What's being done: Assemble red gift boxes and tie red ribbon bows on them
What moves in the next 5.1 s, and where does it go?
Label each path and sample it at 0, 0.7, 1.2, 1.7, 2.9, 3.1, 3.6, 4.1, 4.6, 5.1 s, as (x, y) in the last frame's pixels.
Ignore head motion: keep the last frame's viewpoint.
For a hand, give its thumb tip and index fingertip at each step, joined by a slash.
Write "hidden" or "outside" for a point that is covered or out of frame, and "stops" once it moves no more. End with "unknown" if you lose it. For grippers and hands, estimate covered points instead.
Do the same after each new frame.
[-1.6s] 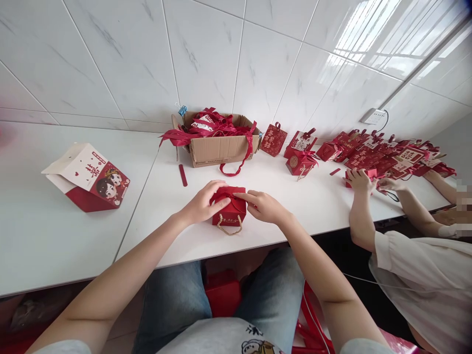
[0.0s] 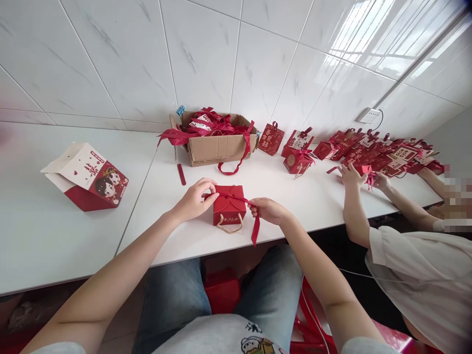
red satin ribbon: (242, 201) (236, 197) (237, 193) (235, 197) (235, 202) (237, 204) (235, 196) (238, 194) (235, 193) (235, 197)
left hand: (218, 195)/(213, 198) (219, 197)/(213, 199) (220, 195)/(217, 194) (241, 181)/(238, 182) (226, 194)/(219, 197) (225, 195)/(221, 197) (227, 194)/(223, 197) (239, 181)/(240, 181) (234, 190)/(228, 192) (233, 198)/(230, 192)
right hand: (250, 203)/(250, 208) (247, 201)/(241, 199) (248, 192)/(243, 188) (243, 209)/(247, 213) (239, 201)/(237, 200) (241, 203)/(238, 204) (237, 195)/(235, 195) (232, 194)/(232, 201) (233, 192)/(235, 189) (233, 194)/(239, 190)

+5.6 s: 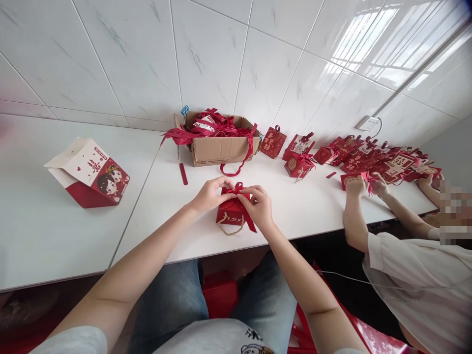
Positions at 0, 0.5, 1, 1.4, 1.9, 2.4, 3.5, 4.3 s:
left hand: (238, 195)/(233, 190) (239, 191)/(236, 185) (239, 191)/(236, 185) (235, 195)/(234, 198) (237, 197)/(237, 201) (237, 197)/(236, 202) (232, 194)/(235, 196) (235, 195)/(236, 197)

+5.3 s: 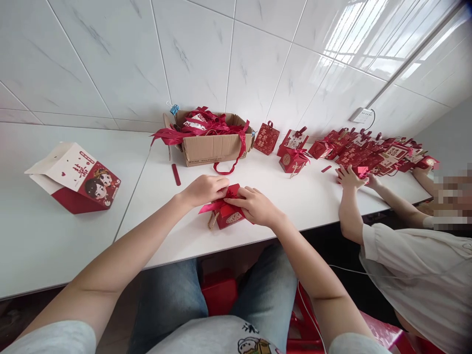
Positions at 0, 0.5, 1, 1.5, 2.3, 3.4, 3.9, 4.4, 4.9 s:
right hand: (238, 204)/(224, 200) (241, 199)/(230, 192) (245, 200)/(231, 197) (244, 199)/(232, 195) (244, 203)/(230, 193) (242, 207)/(225, 205) (245, 199)/(233, 193) (244, 199)/(230, 198) (245, 204)/(228, 197)

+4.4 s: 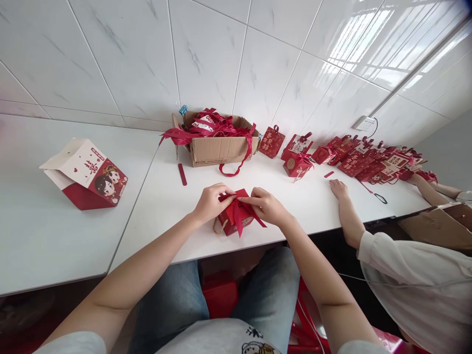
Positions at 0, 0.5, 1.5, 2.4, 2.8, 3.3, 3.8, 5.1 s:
red gift box with rope handle: (235, 214) (236, 213) (236, 214) (238, 212) (237, 209) (234, 205) (235, 208) (236, 210)
left hand: (234, 195)/(235, 197) (233, 194)/(235, 196) (245, 200)/(240, 201) (239, 196)/(237, 200) (235, 189)/(235, 188) (237, 218)/(240, 219) (222, 219)/(228, 221) (229, 190)/(228, 192)
right hand: (252, 201)/(238, 199) (253, 205)/(236, 198) (254, 202)/(259, 194) (247, 227)/(247, 236) (262, 214)/(259, 209) (246, 197)/(238, 196) (247, 199)/(233, 197) (251, 200)/(238, 194)

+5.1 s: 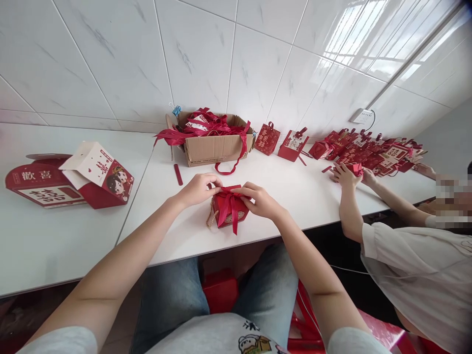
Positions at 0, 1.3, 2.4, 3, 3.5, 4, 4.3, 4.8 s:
red satin ribbon: (229, 198) (230, 195) (223, 197) (229, 197) (235, 193) (239, 194) stops
left hand: (222, 188)/(221, 190) (223, 189)/(225, 191) (217, 188)/(219, 194) (218, 197)/(225, 191) (237, 189)/(234, 190) (241, 192)/(237, 194) (240, 192)/(235, 194) (237, 192)/(232, 196)
right hand: (244, 197)/(231, 192) (244, 195)/(232, 191) (243, 202)/(227, 198) (248, 193)/(239, 182) (247, 189)/(253, 189) (244, 187)/(250, 190) (250, 199)/(252, 199) (249, 211)/(245, 214)

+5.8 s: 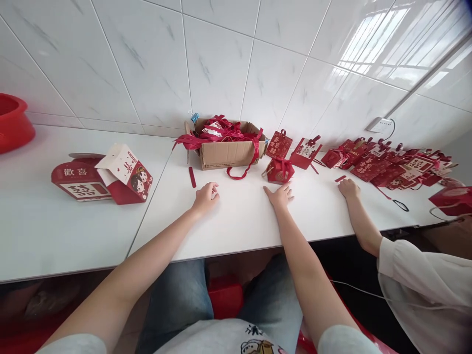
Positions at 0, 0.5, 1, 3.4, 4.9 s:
red and cream cartoon couple gift box: (125, 175) (125, 175) (128, 176) (253, 183) hidden
left hand: (217, 194)/(218, 187) (169, 186)/(148, 172) (124, 175)/(114, 185) unknown
right hand: (265, 187)/(290, 182) (267, 187)/(282, 186) (267, 188)/(282, 186) (258, 177)/(251, 176) unknown

